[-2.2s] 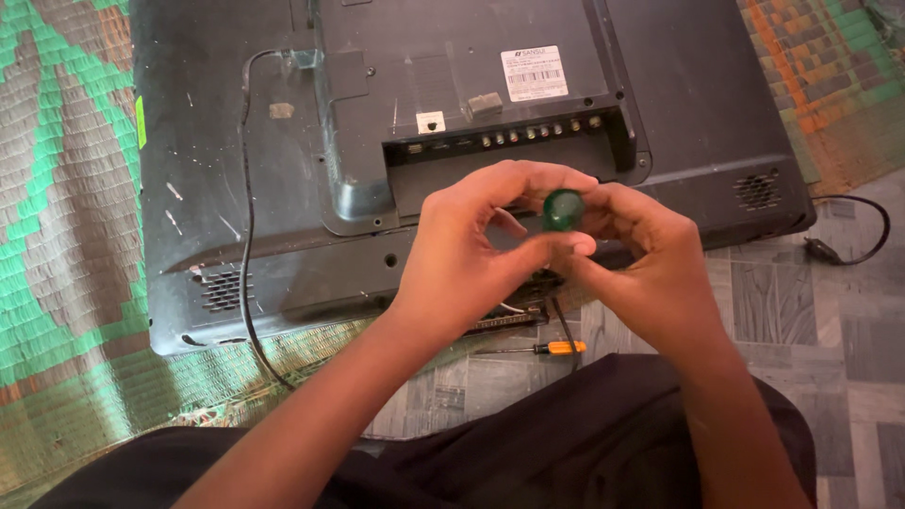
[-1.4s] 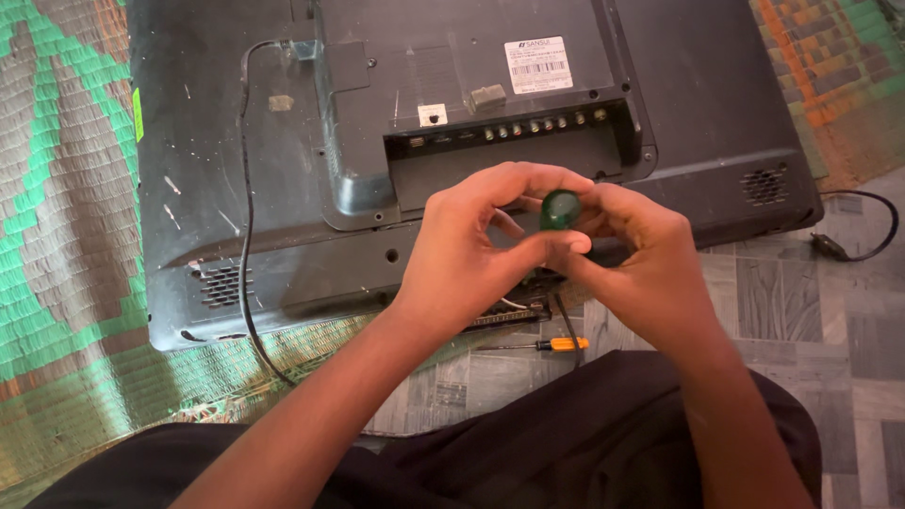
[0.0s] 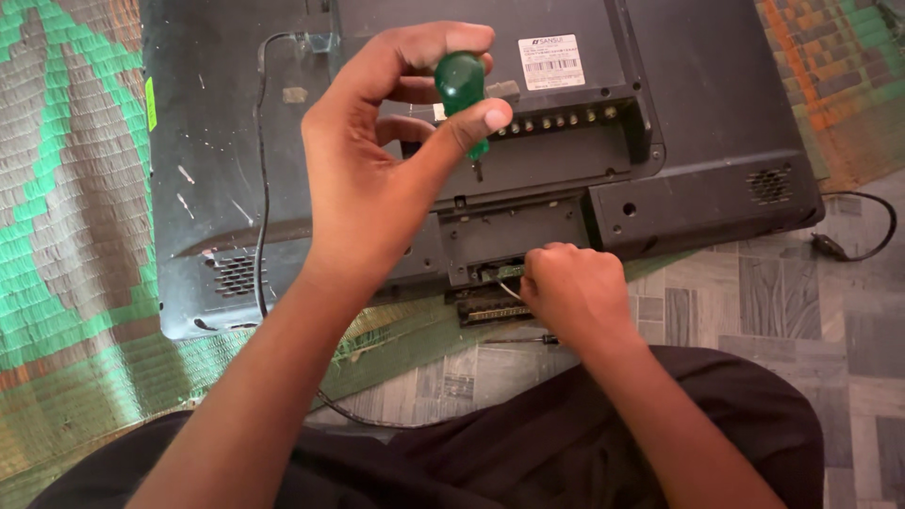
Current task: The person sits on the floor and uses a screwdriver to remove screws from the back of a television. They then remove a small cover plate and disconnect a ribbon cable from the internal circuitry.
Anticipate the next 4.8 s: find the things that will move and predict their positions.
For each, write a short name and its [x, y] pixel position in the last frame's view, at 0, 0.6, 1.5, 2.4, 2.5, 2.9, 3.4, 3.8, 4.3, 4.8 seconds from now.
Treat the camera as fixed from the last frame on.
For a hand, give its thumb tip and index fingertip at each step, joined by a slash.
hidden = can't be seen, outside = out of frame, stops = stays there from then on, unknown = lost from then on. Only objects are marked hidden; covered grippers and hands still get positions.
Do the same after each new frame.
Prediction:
green-handled screwdriver: [465, 107] [466, 108] [475, 111] [487, 125] [490, 127] [494, 130] [502, 138] [503, 138] [505, 143] [535, 148]
left hand: [502, 115]/[472, 64] [502, 118]/[474, 65] [513, 132]/[494, 77] [529, 149]/[510, 93] [528, 152]/[515, 94] [533, 158]/[523, 97] [536, 164]/[531, 103] [538, 166]/[533, 105] [539, 174]/[539, 111] [567, 179]/[568, 105]
right hand: [532, 275]/[542, 279] [532, 275]/[542, 279] [554, 270]/[542, 259] [546, 270]/[550, 240] [545, 269]/[551, 239] [538, 266]/[550, 244] [532, 263]/[549, 245] [535, 261]/[557, 239] [538, 265]/[562, 235] [556, 234]/[593, 185]

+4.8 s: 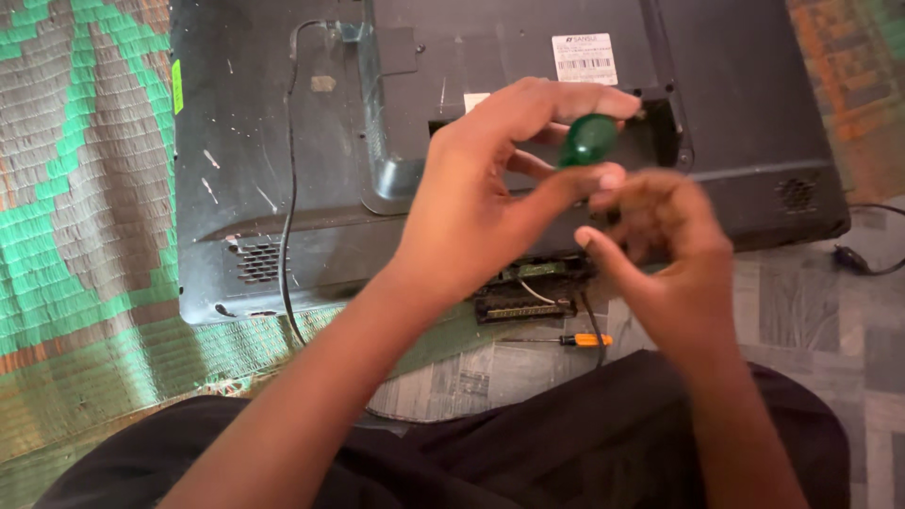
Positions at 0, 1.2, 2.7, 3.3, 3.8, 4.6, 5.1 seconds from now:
green-handled screwdriver: [584, 147] [614, 215] [608, 216] [622, 215] [610, 218] stops
left hand: [613, 179]/[621, 106] [625, 236]/[659, 181] [618, 233]/[661, 181] [618, 225]/[675, 202] [639, 234]/[659, 213] [617, 224]/[658, 174] [635, 227]/[661, 174]
right hand: [584, 237]/[623, 189] [598, 236]/[603, 209] [582, 243]/[603, 196] [597, 238]/[609, 196] [603, 240]/[619, 194] [592, 226]/[599, 198] [603, 228]/[606, 198]

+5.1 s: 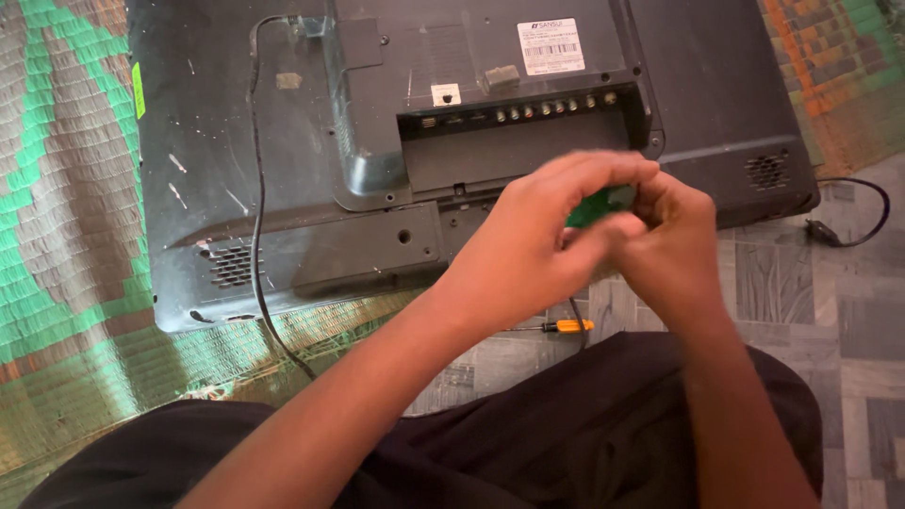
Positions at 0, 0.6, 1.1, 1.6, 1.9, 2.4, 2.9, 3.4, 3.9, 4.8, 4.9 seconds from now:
green-handled screwdriver: [594, 209] [589, 217] [588, 208] [587, 219] [591, 222] [587, 220] [606, 180] [385, 109] [382, 106] [397, 110] [400, 110]
small black cover plate: [538, 302] [538, 302] [538, 302] [538, 302] [538, 302] [538, 302] [538, 302] [497, 303] [495, 296] [511, 273] [511, 273]
left hand: [623, 223]/[647, 168] [630, 236]/[628, 184] [605, 223]/[639, 168] [612, 242]/[624, 198] [603, 243]/[639, 205] [609, 240]/[624, 200] [626, 175]/[629, 134] outside outside outside outside
right hand: [592, 224]/[595, 193] [582, 221]/[586, 202] [576, 231]/[583, 195] [587, 236]/[583, 209] [588, 237]/[586, 208] [579, 234]/[587, 202] [591, 224]/[606, 179] [518, 311]/[525, 295] [523, 313]/[516, 292] [534, 285]/[517, 248] [537, 280]/[513, 244]

